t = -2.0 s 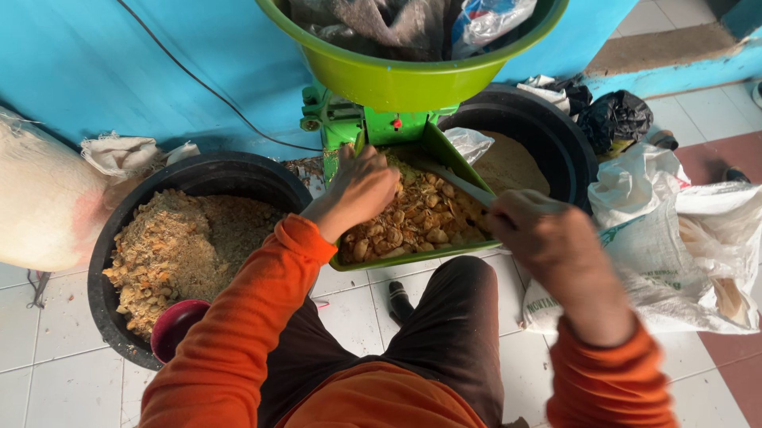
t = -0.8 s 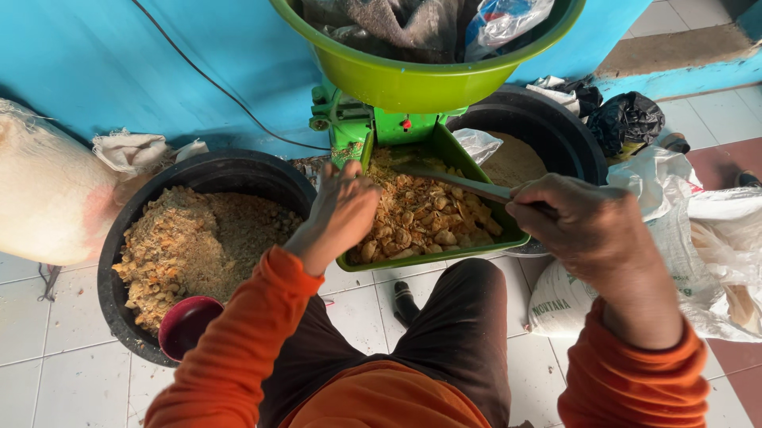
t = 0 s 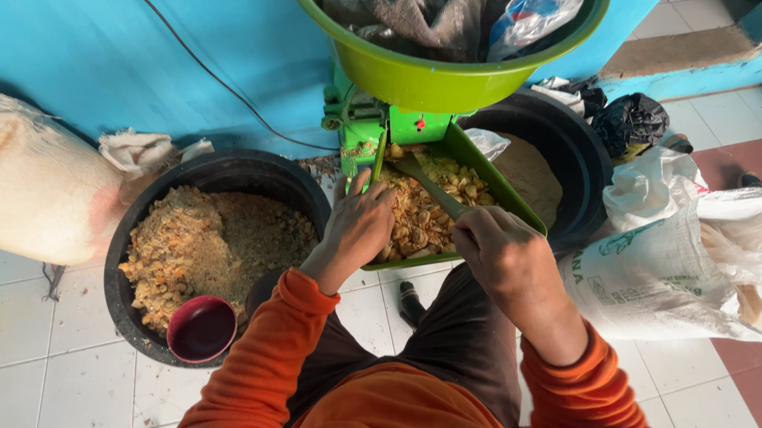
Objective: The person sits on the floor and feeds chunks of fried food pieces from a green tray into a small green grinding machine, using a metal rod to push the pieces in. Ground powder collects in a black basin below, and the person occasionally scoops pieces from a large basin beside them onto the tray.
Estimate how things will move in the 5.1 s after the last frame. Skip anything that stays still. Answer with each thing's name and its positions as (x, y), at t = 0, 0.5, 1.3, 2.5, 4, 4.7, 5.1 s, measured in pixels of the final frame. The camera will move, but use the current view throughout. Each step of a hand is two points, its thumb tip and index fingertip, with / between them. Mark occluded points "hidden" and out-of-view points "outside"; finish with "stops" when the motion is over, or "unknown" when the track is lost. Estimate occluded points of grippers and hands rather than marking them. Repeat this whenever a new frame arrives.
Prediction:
long flat pushing rod: (436, 191) (431, 189) (444, 187) (454, 178) (461, 182) (444, 183) (434, 181)
left hand: (389, 211)/(391, 189) (390, 212)/(390, 192) (394, 212)/(395, 194) (400, 220)/(399, 210) (416, 195)/(408, 195) (416, 200)/(405, 194) (414, 203)/(401, 202)
right hand: (456, 232)/(465, 227) (449, 224)/(452, 228) (472, 220)/(479, 221) (471, 208)/(475, 207) (481, 214)/(487, 213) (459, 216)/(466, 212) (441, 212)/(445, 210)

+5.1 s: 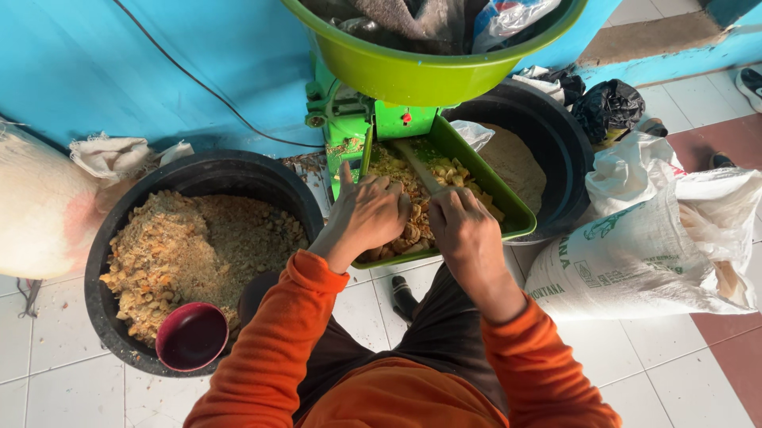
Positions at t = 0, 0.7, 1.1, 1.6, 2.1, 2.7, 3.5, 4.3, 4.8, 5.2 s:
long flat pushing rod: (424, 175) (455, 170) (440, 173) (424, 168) (453, 170) (518, 172) (471, 174) (491, 177) (429, 177) (471, 175)
left hand: (404, 198)/(391, 197) (404, 197)/(393, 197) (399, 206)/(392, 199) (400, 205)/(393, 198) (401, 204)/(393, 196) (414, 177)/(397, 184) (412, 188)/(397, 199) stops
right hand: (433, 206)/(436, 204) (481, 197)/(485, 193) (463, 199)/(468, 191) (436, 201)/(437, 197) (478, 200)/(482, 198) (566, 162)/(622, 144) (502, 197)/(525, 201) (547, 203)/(573, 209) (446, 214)/(460, 210) (521, 203)/(539, 204)

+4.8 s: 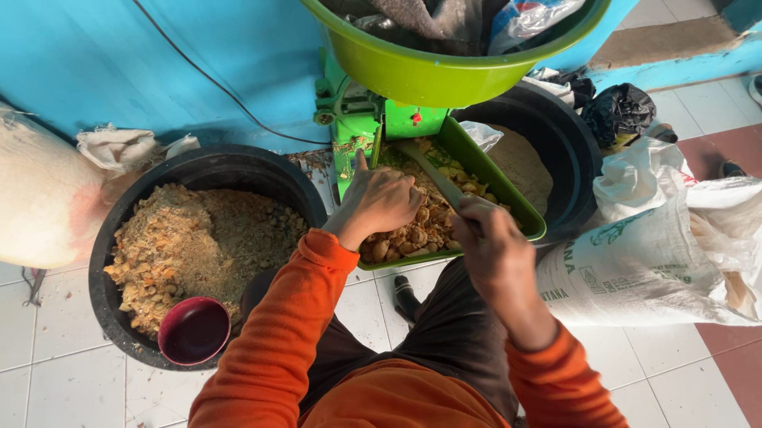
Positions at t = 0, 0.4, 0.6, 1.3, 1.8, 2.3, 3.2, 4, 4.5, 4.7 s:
long flat pushing rod: (439, 181) (482, 181) (480, 180) (540, 188) (484, 180) (454, 168) (487, 182) (469, 183) (469, 175) (460, 197)
right hand: (455, 219)/(469, 215) (533, 211)/(552, 213) (521, 210)/(536, 212) (606, 200)/(626, 195) (527, 215)/(541, 212) (465, 202)/(480, 196) (543, 221)/(554, 212) (502, 218)/(512, 213) (504, 217)/(512, 209) (509, 236)/(518, 229)

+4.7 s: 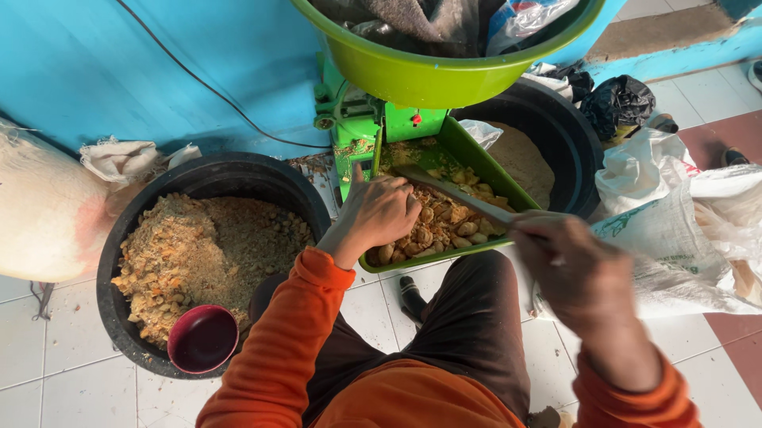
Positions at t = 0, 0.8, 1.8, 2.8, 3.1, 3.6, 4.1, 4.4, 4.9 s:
long flat pushing rod: (464, 197) (537, 191) (483, 181) (450, 188) (435, 174) (527, 201) (475, 177) (454, 167) (494, 211)
left hand: (415, 199)/(407, 193) (419, 192)/(389, 213) (408, 186)/(388, 196) (401, 190)/(388, 196) (400, 193)/(387, 195) (410, 185)/(383, 209) (406, 188)/(390, 195) (404, 190)/(384, 203) (403, 185)/(377, 208)
right hand: (515, 235)/(524, 227) (613, 216)/(629, 206) (522, 219)/(530, 214) (486, 234)/(489, 223) (452, 214)/(453, 204) (597, 239)/(602, 223) (507, 217)/(509, 209) (472, 202)/(476, 194) (572, 244)/(573, 229)

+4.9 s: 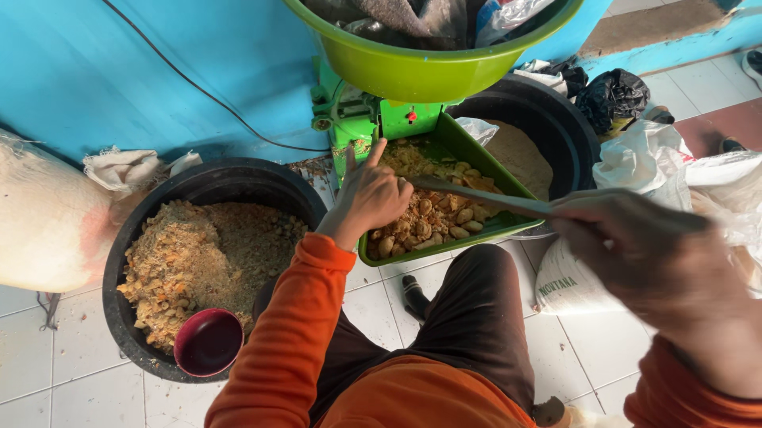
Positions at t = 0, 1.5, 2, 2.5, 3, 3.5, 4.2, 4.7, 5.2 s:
long flat pushing rod: (491, 199) (460, 162) (499, 193) (447, 191) (437, 179) (427, 171) (460, 169) (464, 161) (451, 180)
left hand: (403, 181)/(377, 205) (394, 200)/(381, 203) (402, 200)/(382, 217) (396, 205)/(381, 207) stops
right hand: (567, 227)/(567, 212) (482, 197)/(484, 187) (577, 222)/(589, 205) (475, 222)/(485, 214) (461, 222)/(464, 211) (443, 208)/(445, 201) (489, 198)/(496, 193) (494, 191)/(498, 185) (493, 214)/(499, 208)

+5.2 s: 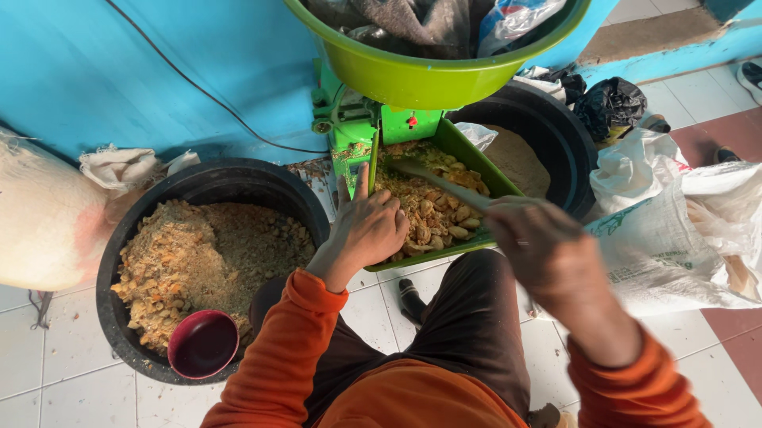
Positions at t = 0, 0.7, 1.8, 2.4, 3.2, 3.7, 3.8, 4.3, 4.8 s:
long flat pushing rod: (452, 188) (538, 184) (481, 185) (487, 176) (452, 176) (447, 179) (471, 183) (486, 181) (478, 181)
left hand: (401, 213)/(387, 210) (402, 217)/(396, 196) (400, 215)/(396, 197) (397, 219)/(396, 200) (400, 218)/(398, 199) (401, 217)/(399, 197) (400, 220)/(398, 203) stops
right hand: (494, 223)/(500, 217) (600, 198)/(605, 184) (508, 219)/(516, 211) (519, 211)/(526, 206) (482, 217)/(486, 209) (479, 217)/(481, 206) (521, 217)/(524, 208) (527, 206)/(529, 197) (525, 217)/(530, 210)

